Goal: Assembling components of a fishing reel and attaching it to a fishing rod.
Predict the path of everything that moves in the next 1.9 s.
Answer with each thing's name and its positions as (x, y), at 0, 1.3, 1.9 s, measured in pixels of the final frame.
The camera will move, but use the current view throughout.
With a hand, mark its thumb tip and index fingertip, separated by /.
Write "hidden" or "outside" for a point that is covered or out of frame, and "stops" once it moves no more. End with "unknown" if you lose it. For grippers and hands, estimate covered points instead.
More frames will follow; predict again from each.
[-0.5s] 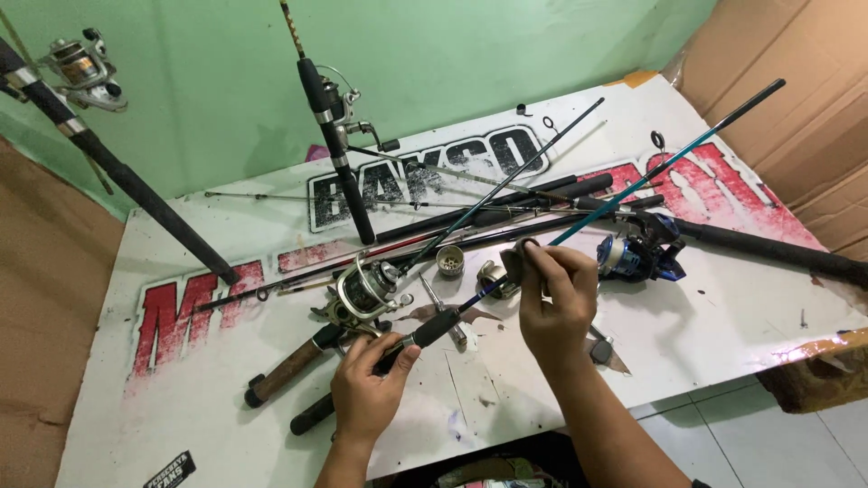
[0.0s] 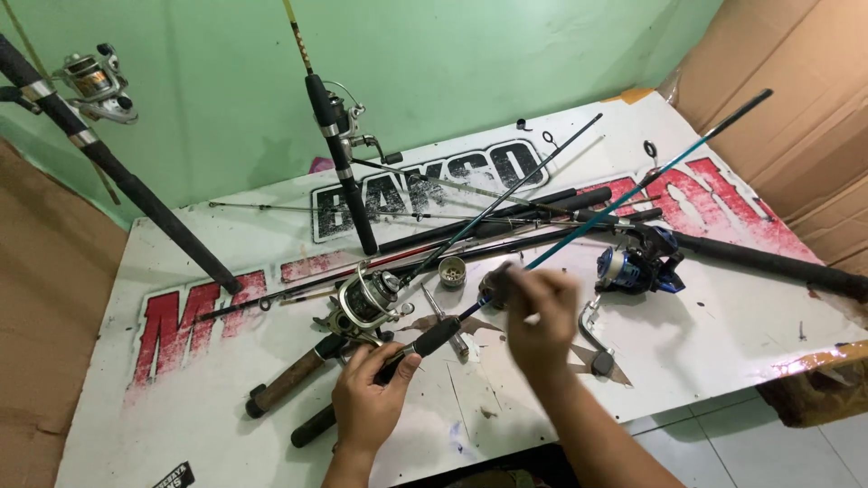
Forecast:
blue fishing rod with black grip: (547, 255) (525, 245) (550, 234)
small dark gray cloth: (499, 283) (502, 284) (509, 247)
right hand: (511, 281)/(514, 269) (521, 293)/(513, 282) (533, 257)/(530, 244)

